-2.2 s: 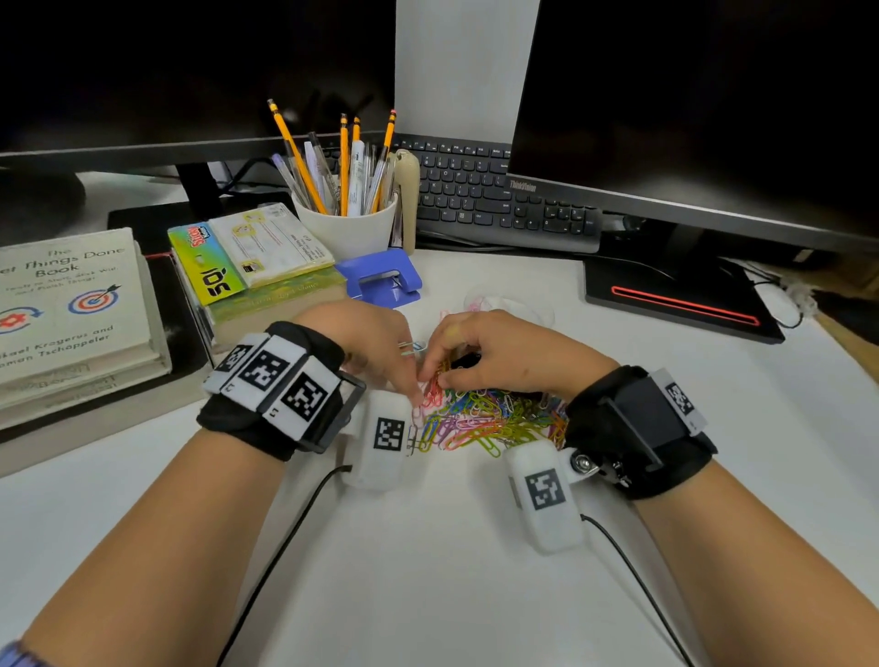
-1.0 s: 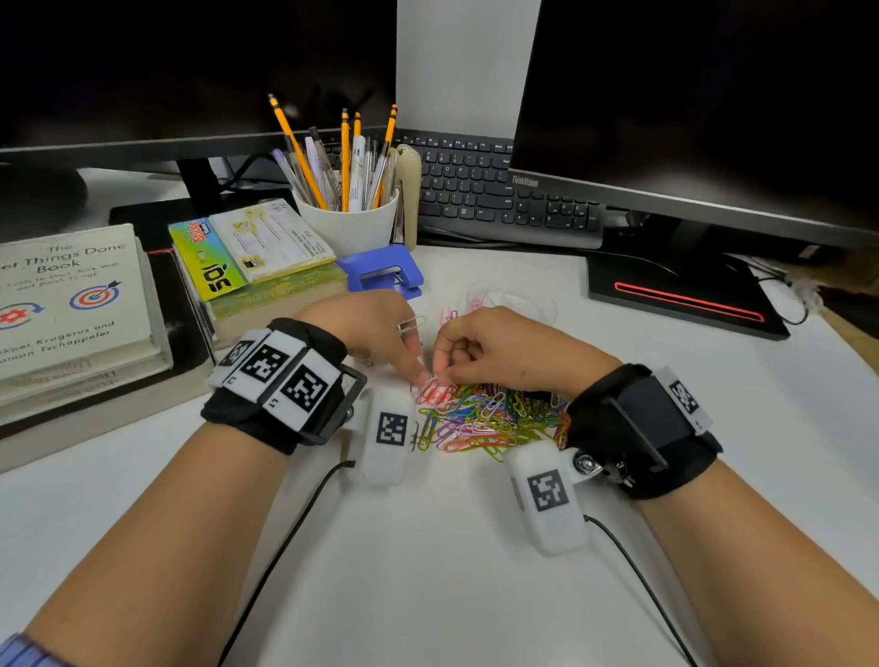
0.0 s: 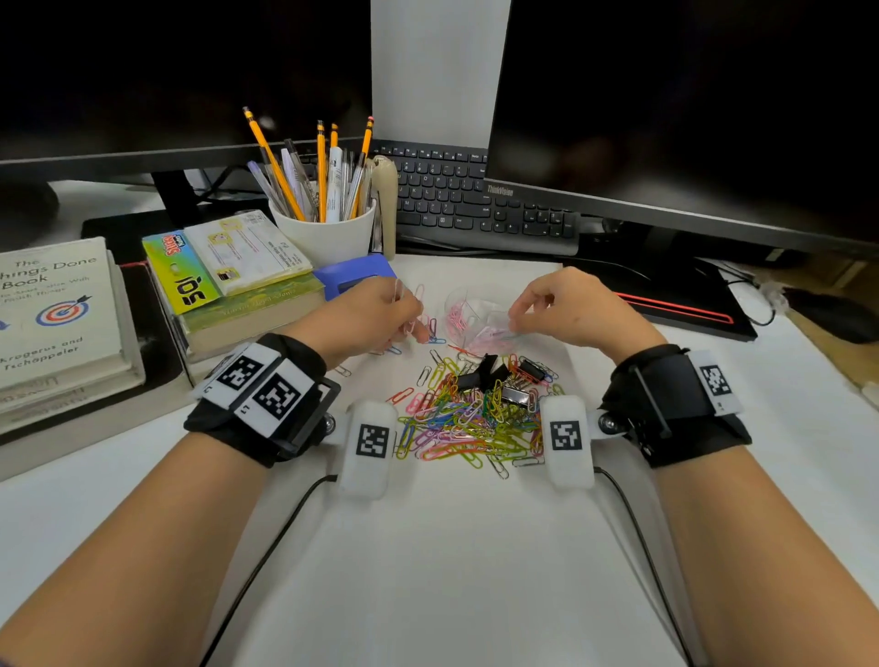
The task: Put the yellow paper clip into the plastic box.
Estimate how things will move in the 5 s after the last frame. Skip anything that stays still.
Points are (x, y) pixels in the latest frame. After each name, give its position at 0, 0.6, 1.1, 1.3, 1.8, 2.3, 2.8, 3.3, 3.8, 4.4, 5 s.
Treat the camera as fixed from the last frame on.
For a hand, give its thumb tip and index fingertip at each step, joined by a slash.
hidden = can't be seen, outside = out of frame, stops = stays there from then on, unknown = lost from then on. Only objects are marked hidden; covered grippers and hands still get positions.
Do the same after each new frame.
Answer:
clear round plastic box: (482, 325) (458, 337) (468, 336) stops
white paper clip: (398, 290) (397, 285) (415, 296) (454, 328) hidden hidden hidden hidden hidden hidden hidden
pink paper clip: hidden hidden hidden hidden hidden hidden hidden (423, 357) (453, 333) hidden hidden
left hand: (416, 306)/(409, 323) (418, 305)/(426, 310) (435, 303)/(423, 318) (463, 317)/(447, 290) (390, 300)/(406, 296) (386, 378)/(408, 335) (401, 346)/(428, 333) (407, 356)/(423, 352) (444, 329)/(441, 316) (403, 402)/(409, 351) (421, 405)/(423, 380)
right hand: (510, 318)/(511, 316) (488, 333)/(485, 316) (484, 324)/(483, 308) (458, 295)/(447, 279) (480, 329)/(481, 326) (491, 358)/(488, 350) (493, 358)/(494, 351) (479, 331)/(481, 321) (469, 331)/(469, 325) (509, 341)/(512, 337) (465, 397)/(441, 380)

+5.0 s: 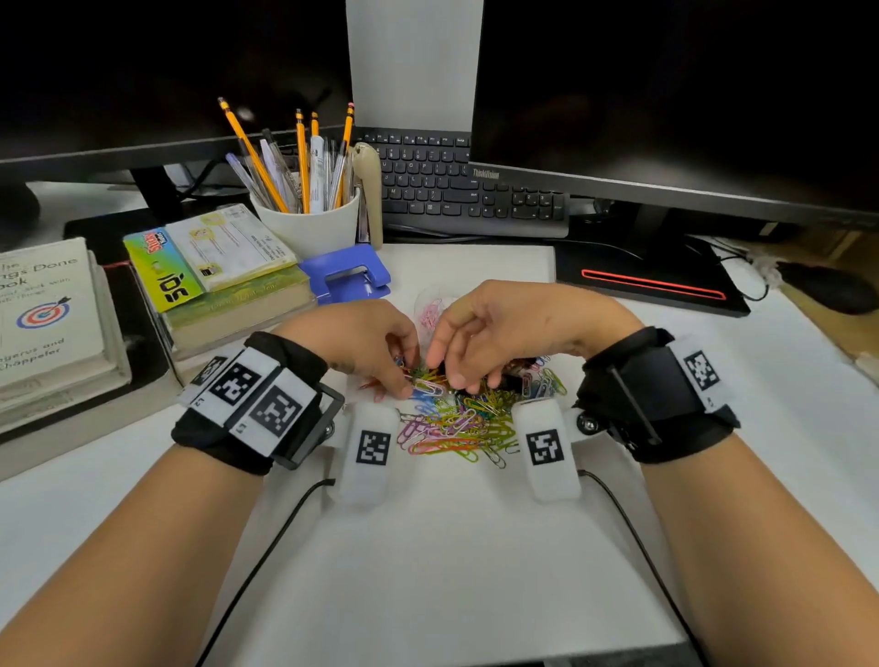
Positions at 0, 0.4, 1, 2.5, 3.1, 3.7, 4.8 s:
small bunch of pastel paper clips: (408, 374) (405, 368) (424, 315) (425, 316) hidden hidden hidden
bunch of pink and yellow paper clips: hidden hidden hidden hidden hidden (440, 400) (437, 354)
left hand: (413, 394)/(414, 368) (407, 382)/(415, 362) (410, 340)/(410, 334) (411, 304)/(426, 287) (442, 357)/(442, 330) (429, 440)/(417, 350) (414, 381)/(410, 368)
right hand: (455, 384)/(431, 368) (432, 350)/(420, 334) (428, 346)/(421, 309) (460, 339)/(448, 324) (481, 392)/(454, 382) (460, 400)/(427, 381) (470, 359)/(456, 348)

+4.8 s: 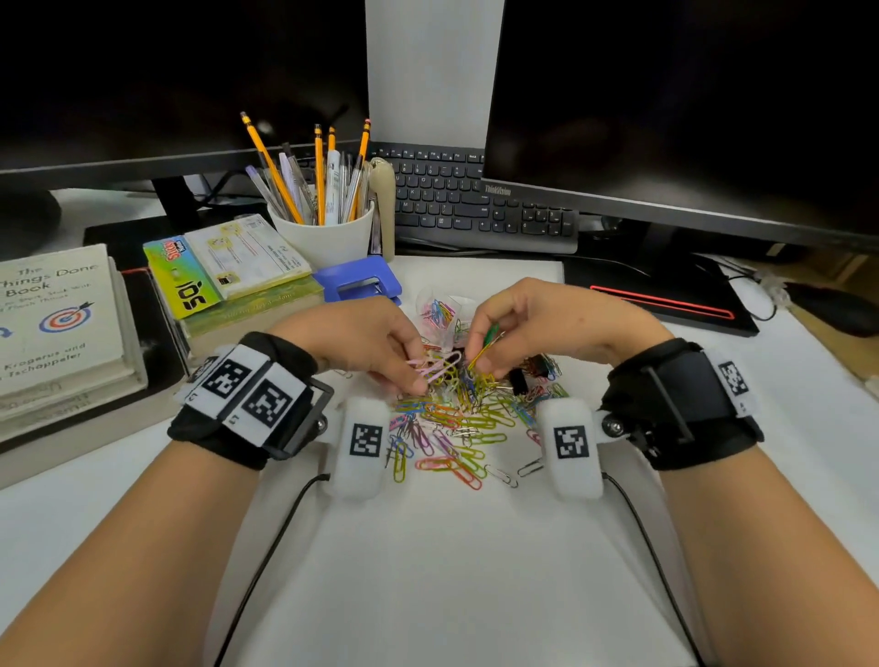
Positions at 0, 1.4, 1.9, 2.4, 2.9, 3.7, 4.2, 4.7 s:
bunch of pink and yellow paper clips: (448, 367) (426, 315) (436, 343) hidden hidden hidden hidden hidden
left hand: (424, 393)/(421, 380) (422, 305)/(422, 310) (428, 308)/(430, 303) (418, 315)/(434, 286) (406, 314)/(438, 282) (418, 336)/(423, 323) (421, 330)/(420, 312) (417, 324)/(430, 313)
right hand: (480, 373)/(467, 362) (469, 354)/(449, 343) (477, 311)/(456, 297) (470, 324)/(433, 311) (477, 321)/(432, 310) (466, 330)/(424, 321) (468, 330)/(427, 314) (467, 379)/(457, 378)

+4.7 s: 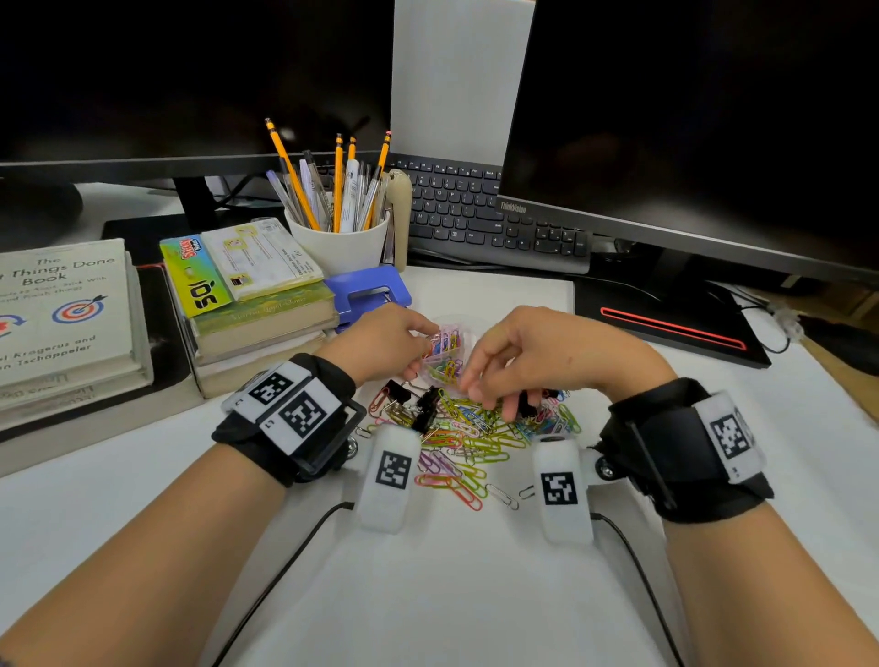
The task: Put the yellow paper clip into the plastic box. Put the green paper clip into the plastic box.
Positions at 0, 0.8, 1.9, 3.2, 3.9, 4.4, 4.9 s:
bunch of mostly yellow paper clips: (467, 425) (457, 409) hidden (447, 364) hidden hidden hidden
black binder clip: hidden hidden hidden (507, 382) (499, 378) (497, 359) (498, 370)
left hand: (425, 335)/(438, 325) (462, 438)/(449, 384) (462, 412)/(466, 401) (431, 329)/(418, 302) (507, 394)/(511, 370) (493, 437)/(498, 401) (482, 444)/(495, 421)
right hand: (472, 395)/(462, 393) (460, 424)/(453, 401) (461, 327)/(454, 316) (538, 371)/(520, 349) (504, 388)/(504, 369) (509, 373)/(509, 366) (511, 384)/(512, 378)

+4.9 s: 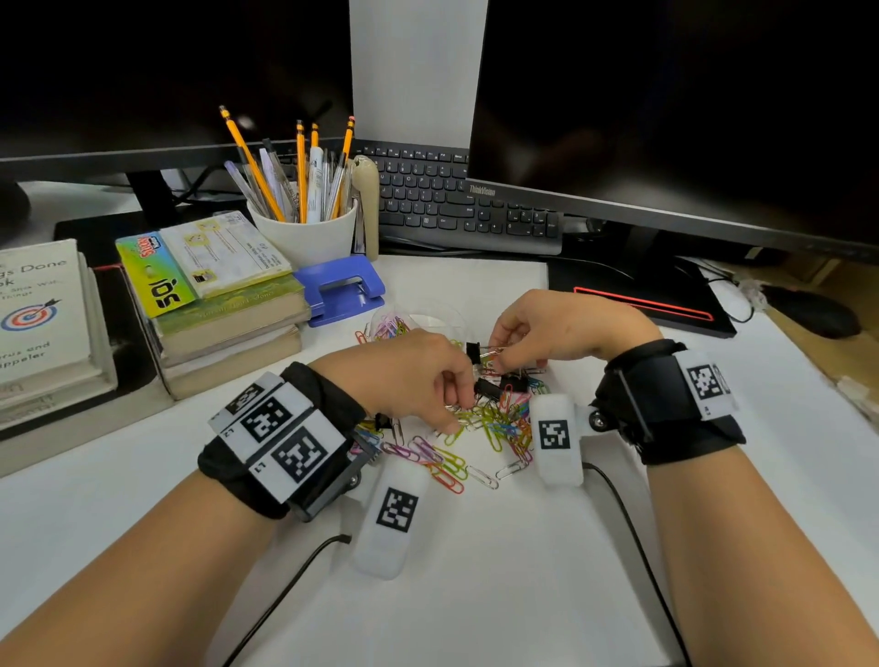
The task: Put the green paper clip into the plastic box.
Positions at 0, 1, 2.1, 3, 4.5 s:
black binder clip: (474, 353) (460, 380) hidden hidden hidden
left hand: (461, 427)/(473, 404) (387, 312)/(387, 328) (366, 394)/(371, 347) (355, 360)/(373, 312) (381, 356)/(387, 339)
right hand: (487, 367)/(488, 361) (451, 330)/(429, 317) (415, 448)/(383, 391) (413, 421)/(408, 391) (430, 345)/(415, 337)

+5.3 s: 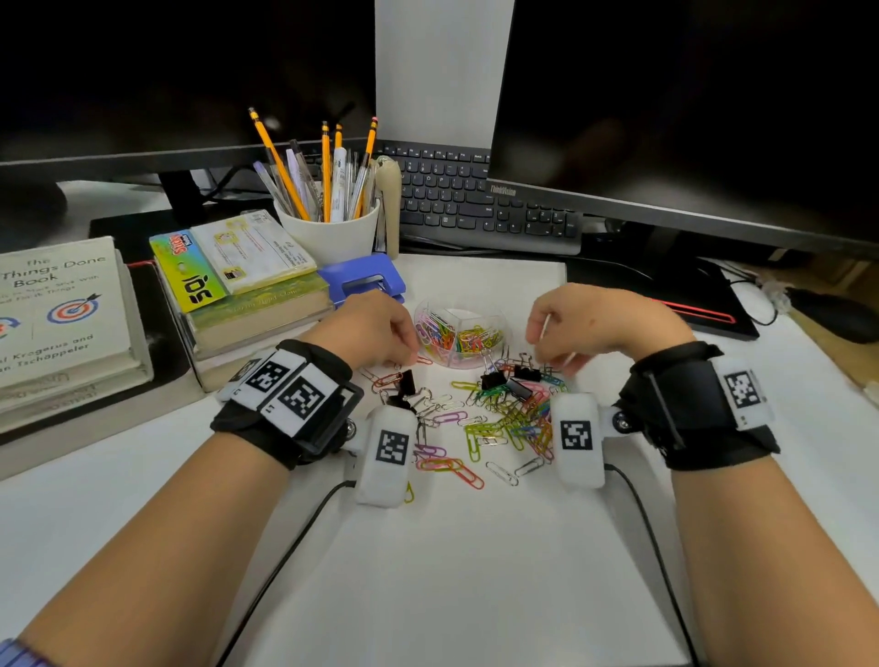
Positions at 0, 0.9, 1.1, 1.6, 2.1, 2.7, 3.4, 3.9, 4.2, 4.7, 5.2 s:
bunch of multicolored paper clips: (547, 389) (521, 360) (527, 347) (492, 306) (473, 307) (453, 337) hidden hidden hidden hidden hidden
yellow paper clip: hidden hidden hidden hidden hidden hidden hidden hidden hidden (521, 370) (523, 311)
left hand: (413, 354)/(419, 347) (419, 365)/(418, 359) (415, 361)/(417, 362) (437, 306)/(426, 310) (424, 321)/(430, 321) (440, 334)/(441, 317) (440, 333)/(444, 330) (470, 348)/(473, 345) (484, 396)/(459, 385) (465, 424)/(454, 385) (457, 394)/(459, 385)
right hand: (537, 358)/(528, 346) (520, 380)/(513, 370) (526, 365)/(518, 356) (480, 323)/(479, 319) (473, 304)/(469, 301) (481, 304)/(449, 289) (489, 324)/(460, 310) (529, 364)/(523, 354) (519, 413)/(514, 353) (520, 386)/(510, 375) (500, 333)/(496, 326)

